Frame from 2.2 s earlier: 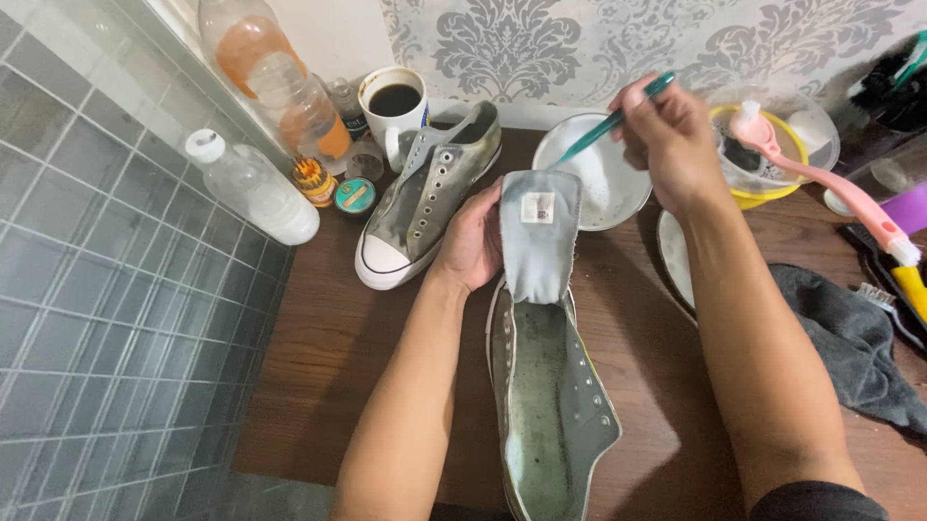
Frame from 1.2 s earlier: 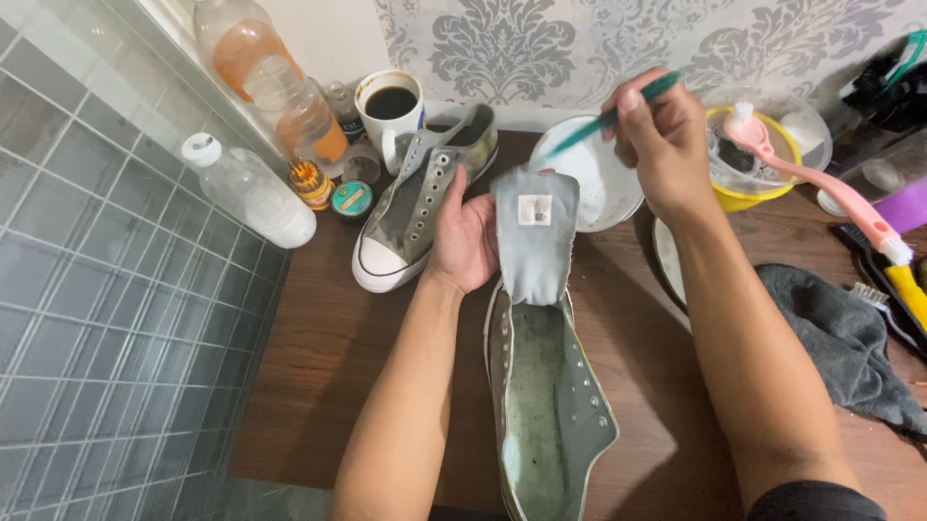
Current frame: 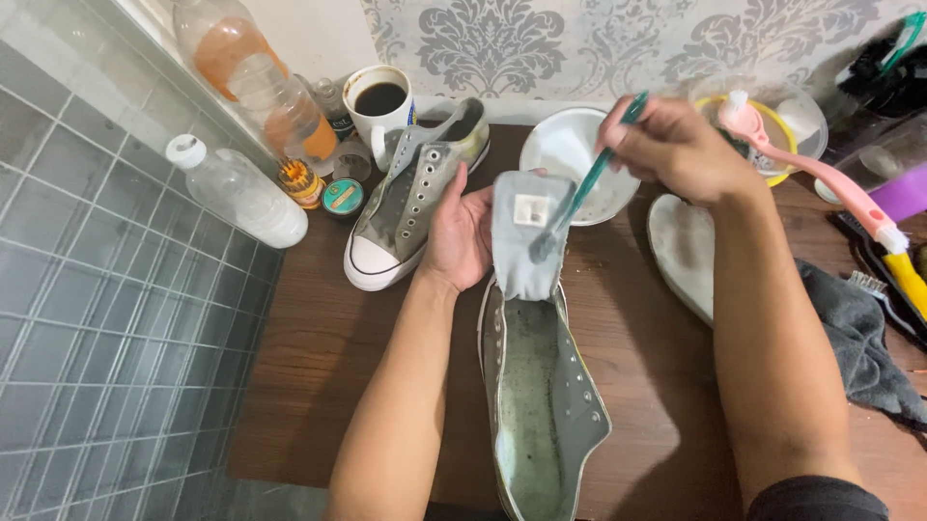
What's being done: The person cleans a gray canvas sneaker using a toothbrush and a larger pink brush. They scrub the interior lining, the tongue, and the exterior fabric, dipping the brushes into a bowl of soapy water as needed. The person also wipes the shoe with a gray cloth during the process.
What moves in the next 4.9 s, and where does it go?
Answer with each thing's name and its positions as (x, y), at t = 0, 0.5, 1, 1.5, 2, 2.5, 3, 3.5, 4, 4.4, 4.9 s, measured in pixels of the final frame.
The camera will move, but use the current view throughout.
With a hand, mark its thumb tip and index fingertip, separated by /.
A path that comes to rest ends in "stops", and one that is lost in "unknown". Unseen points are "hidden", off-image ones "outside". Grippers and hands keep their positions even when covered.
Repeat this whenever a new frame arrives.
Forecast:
gray canvas sneaker: (537, 359) (536, 360) (534, 360) (534, 367) (536, 365) (547, 412) (550, 418) (550, 428) (554, 435) (562, 432) (549, 410)
teal toothbrush: (592, 175) (652, 110) (571, 198) (611, 164) (769, 283) outside (696, 455) (715, 424) (713, 458) (690, 487) (686, 491)
left hand: (464, 163)/(541, 177) (465, 166)/(538, 176) (463, 154)/(539, 170) (461, 164)/(547, 186) (473, 168)/(538, 192) (552, 304)/(547, 310) (536, 416)/(541, 400) (510, 364)/(511, 345) (514, 384)/(534, 386) (531, 376)/(549, 365) (544, 447)/(555, 440)
right hand: (608, 134)/(609, 147) (694, 60)/(685, 82) (573, 160)/(578, 167) (648, 127)/(644, 142) (863, 296)/(830, 283) outside (668, 477)/(665, 470) (639, 429)/(637, 427) (632, 457)/(620, 420) (605, 480)/(604, 434) (601, 479)/(600, 424)

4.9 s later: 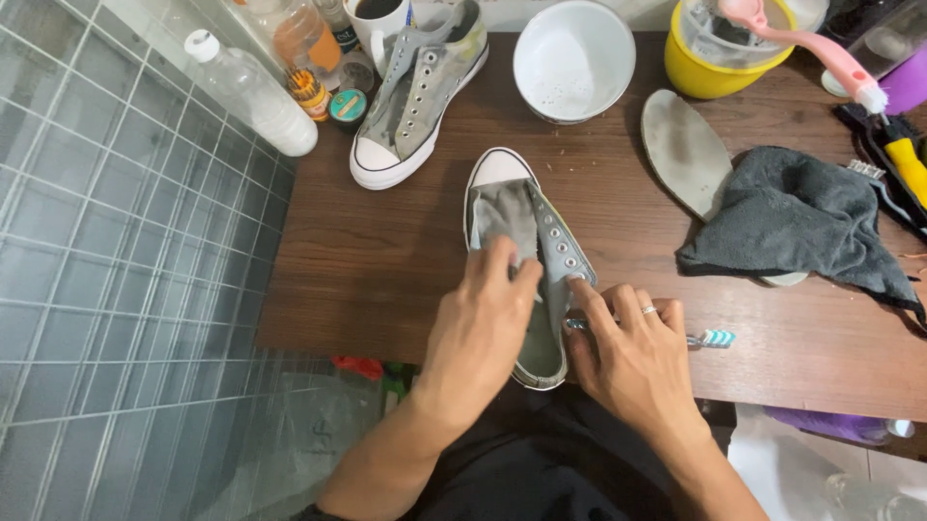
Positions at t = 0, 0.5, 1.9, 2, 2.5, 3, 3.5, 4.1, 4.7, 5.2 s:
gray canvas sneaker: (524, 260) (519, 262) (520, 265) (520, 265) (520, 266) (505, 262) (502, 255) (480, 235) (489, 219) (490, 215)
teal toothbrush: (649, 333) (650, 335) (739, 287) (675, 293) (777, 205) (639, 83) (640, 55) (668, 104) (680, 128) (598, 192)
left hand: (517, 289)/(529, 284) (525, 325)/(537, 315) (510, 319)/(500, 284) (547, 412)/(475, 284) (569, 381)/(484, 304) (506, 373)/(438, 318) (498, 357)/(424, 273) (429, 300)/(359, 212) (447, 101)/(509, 109) (449, 112)/(491, 114)
right hand: (575, 332)/(574, 280) (584, 332)/(577, 285) (821, 288)/(793, 288) (721, 265)/(703, 287) (861, 188)/(833, 217) (654, 73)/(648, 82) (672, 45)/(664, 53) (715, 90)/(709, 91) (737, 82)/(722, 101) (624, 155)/(623, 164)

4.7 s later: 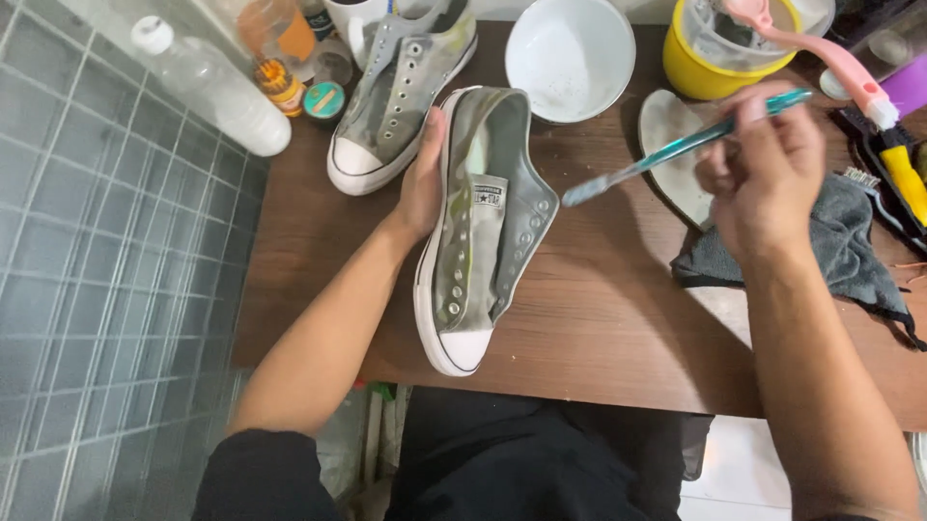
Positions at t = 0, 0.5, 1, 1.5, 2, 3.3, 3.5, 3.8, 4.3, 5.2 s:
gray canvas sneaker: (478, 232) (479, 226) (474, 228) (486, 230) (487, 232) (491, 227) (493, 227) (501, 242) (503, 247) (500, 250)
teal toothbrush: (685, 145) (594, 205) (611, 190) (571, 239) (565, 242) (603, 199) (624, 170) (631, 170) (575, 221) (593, 196)
left hand: (433, 109)/(500, 114) (434, 118)/(479, 118) (428, 117)/(494, 122) (432, 119)/(458, 116) (432, 121)/(448, 114) (432, 114)/(491, 108) (437, 114)/(504, 125) (471, 124)/(520, 129) (478, 126)/(518, 131) (476, 130)/(529, 153)
right hand: (748, 98)/(732, 118) (621, 166)/(619, 175) (649, 151)/(644, 164) (591, 200)/(592, 204) (579, 212)/(578, 223) (617, 174)/(618, 182) (665, 134)/(664, 148) (664, 132)/(667, 149) (590, 195)/(592, 205) (609, 177)/(607, 179)

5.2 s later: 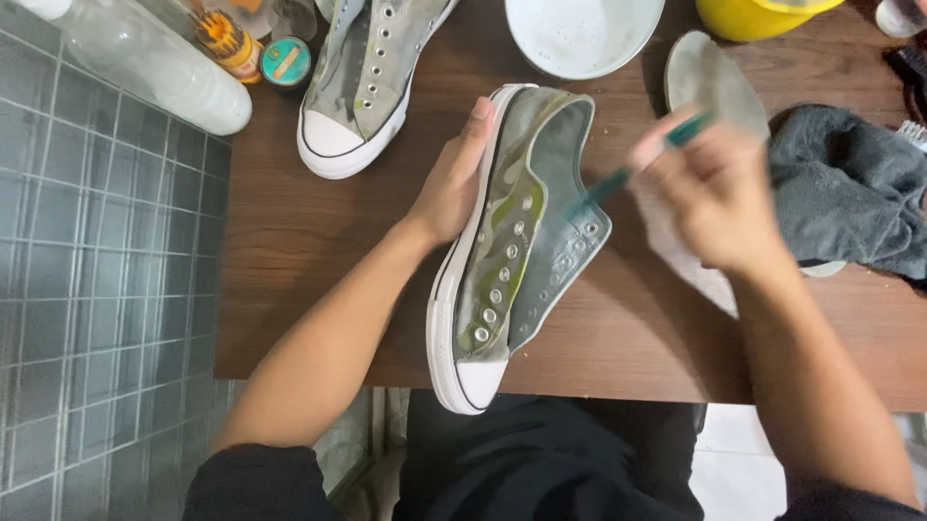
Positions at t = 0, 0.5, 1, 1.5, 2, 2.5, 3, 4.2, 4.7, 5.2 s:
gray canvas sneaker: (510, 243) (515, 247) (509, 246) (517, 246) (508, 231) (498, 225) (493, 227) (404, 170) (437, 266) (527, 294)
teal toothbrush: (620, 178) (638, 166) (606, 246) (631, 170) (660, 169) (607, 234) (743, 112) (691, 43) (730, 52) (701, 70)
left hand: (479, 105)/(542, 125) (473, 110)/(537, 122) (454, 109)/(518, 106) (463, 111)/(530, 131) (421, 106)/(491, 98) (407, 104)/(453, 80) (409, 111)/(422, 95) (334, 247)/(299, 216) (229, 335)/(344, 219) (465, 291)/(527, 303)
right hand: (640, 154)/(638, 156) (667, 131)/(668, 134) (624, 203)/(627, 216) (650, 137)/(648, 146) (692, 125)/(695, 143) (630, 198)/(627, 207) (831, 72)/(816, 99) (731, 78)/(721, 53) (764, 89)/(767, 96) (744, 98)/(735, 69)

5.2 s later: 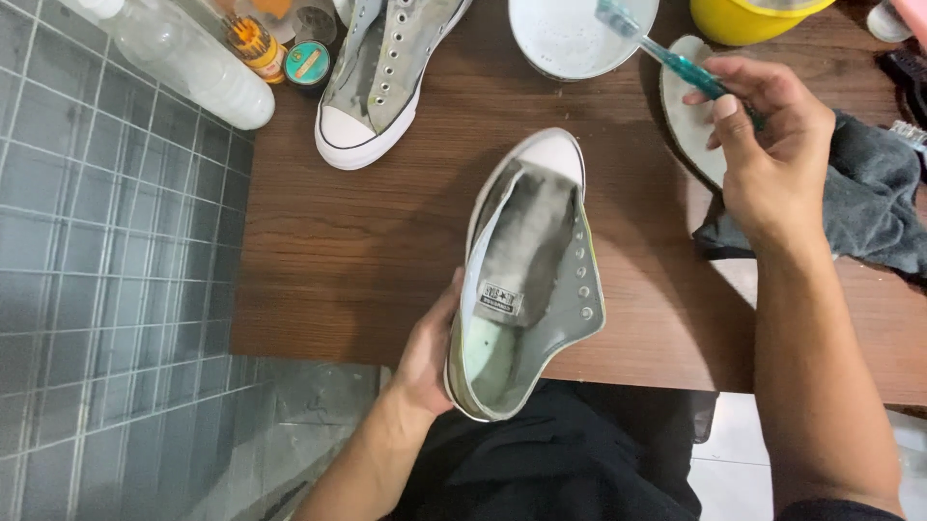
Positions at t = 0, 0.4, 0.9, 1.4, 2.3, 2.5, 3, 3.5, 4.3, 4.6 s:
gray canvas sneaker: (521, 278) (518, 251) (529, 202) (503, 222) (502, 230) stops
teal toothbrush: (684, 68) (731, 61) (680, 152) (656, 156) (650, 148) (651, 148) (636, 167) (627, 175) (621, 183) (619, 186)
left hand: (464, 274)/(521, 287) (430, 361)/(434, 210) (484, 126)/(538, 148) (492, 124)/(549, 151) (509, 132)/(556, 157) (509, 133)/(557, 156) (510, 128)/(560, 161) (509, 128)/(557, 173) (504, 130)/(553, 166) (498, 133)/(546, 162)
right hand: (724, 94)/(714, 68) (778, 87)/(765, 70) (692, 146)/(732, 117) (642, 161)/(688, 136) (640, 156)/(685, 127) (641, 160)/(686, 130) (633, 174)/(663, 144) (618, 187)/(654, 148) (611, 201)/(645, 161) (608, 203)/(644, 165)

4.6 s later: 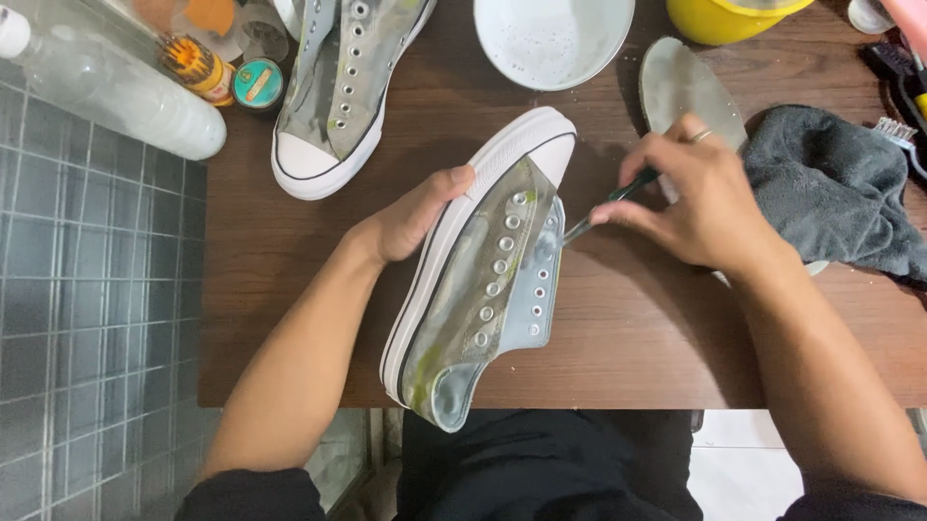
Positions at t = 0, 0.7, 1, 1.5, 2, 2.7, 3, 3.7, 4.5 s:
gray canvas sneaker: (478, 269) (473, 253) (475, 248) (478, 249) (481, 254) (484, 263) (484, 262) (474, 238) (472, 239)
teal toothbrush: (605, 207) (620, 183) (608, 188) (590, 214) (641, 162) (613, 191) (611, 197) (632, 165) (604, 204)
left hand: (472, 167)/(526, 189) (427, 156)/(486, 180) (432, 150)/(484, 177) (442, 146)/(503, 161) (449, 151)/(511, 164) (459, 159)/(512, 165) (459, 158)/(518, 162) (418, 142)/(473, 172) (419, 144)/(472, 179)
right hand: (595, 225)/(630, 183) (611, 188)/(650, 155) (599, 193)/(638, 159) (574, 233)/(612, 187) (623, 169)/(691, 140) (597, 207)/(651, 166) (606, 208)/(645, 162) (627, 166)/(680, 139) (606, 205)/(637, 175)

